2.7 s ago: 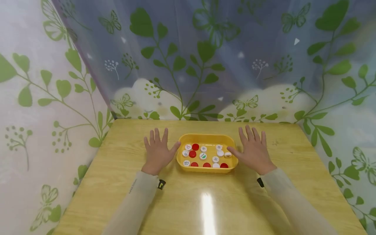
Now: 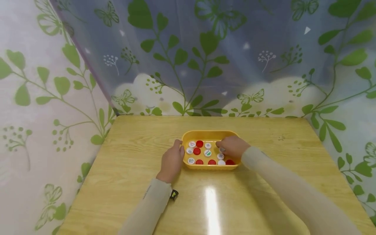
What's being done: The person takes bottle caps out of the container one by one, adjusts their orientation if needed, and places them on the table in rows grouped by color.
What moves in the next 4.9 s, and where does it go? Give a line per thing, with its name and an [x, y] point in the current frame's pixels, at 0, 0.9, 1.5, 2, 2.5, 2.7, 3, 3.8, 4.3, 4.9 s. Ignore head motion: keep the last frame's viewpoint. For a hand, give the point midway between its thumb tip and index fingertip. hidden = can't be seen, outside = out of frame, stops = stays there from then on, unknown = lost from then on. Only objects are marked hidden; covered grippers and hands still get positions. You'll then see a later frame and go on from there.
white bottle cap with blue print: [222, 149] hidden hidden [215, 141] [194, 186] [192, 187] [191, 187] [188, 184] stops
right hand: [220, 149] [220, 149] [220, 148] [209, 144] [192, 184] [192, 184] [191, 184] [189, 182] [201, 169] [229, 146]

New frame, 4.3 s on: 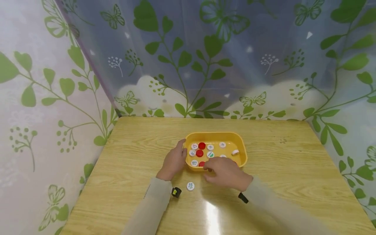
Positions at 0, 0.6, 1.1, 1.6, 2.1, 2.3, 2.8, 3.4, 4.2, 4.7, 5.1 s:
white bottle cap with gray mark: [223, 156] [223, 156] [223, 156] [223, 156] hidden hidden hidden hidden [207, 185] [203, 185] [201, 185]
white bottle cap with gray mark: [235, 152] [235, 152] [233, 153] hidden hidden hidden hidden hidden [230, 146] stops
right hand: [204, 171] [231, 148] [230, 150] [221, 156] [221, 158] [221, 158] [220, 158] [219, 155] [206, 183] [202, 183] [201, 184]

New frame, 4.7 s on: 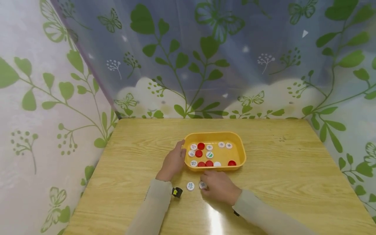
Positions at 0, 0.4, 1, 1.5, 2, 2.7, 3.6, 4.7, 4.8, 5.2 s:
right hand: [202, 183] [200, 184] [201, 184] [204, 174] [227, 141] [227, 145] [228, 147] [226, 147] stops

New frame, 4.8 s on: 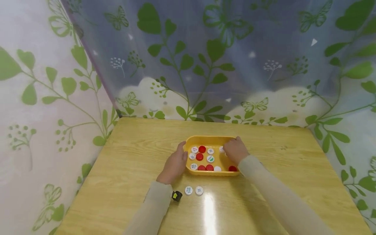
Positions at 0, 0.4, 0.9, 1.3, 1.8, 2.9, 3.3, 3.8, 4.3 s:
white bottle cap with gray mark: hidden hidden [223, 147] [220, 181] [214, 190] [209, 191] stops
right hand: [226, 151] [226, 151] [220, 148] [219, 178] [213, 189] [207, 188] [208, 189] [208, 189] [203, 179]

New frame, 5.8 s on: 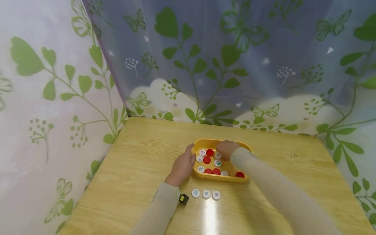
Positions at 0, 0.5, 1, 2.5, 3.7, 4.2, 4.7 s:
right hand: [222, 153] [221, 153] [221, 153] [227, 195] [222, 193] [224, 159] [218, 159]

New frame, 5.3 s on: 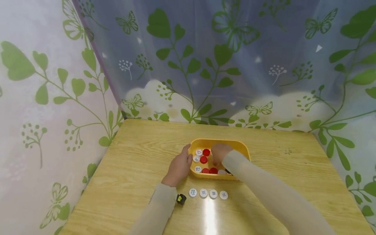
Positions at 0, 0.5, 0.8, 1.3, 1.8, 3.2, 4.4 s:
white bottle cap with green logo: hidden hidden hidden [235, 186] [239, 194] [232, 197] [232, 197]
right hand: [215, 159] [216, 158] [216, 153] [231, 184] [235, 192] [229, 175] [212, 152]

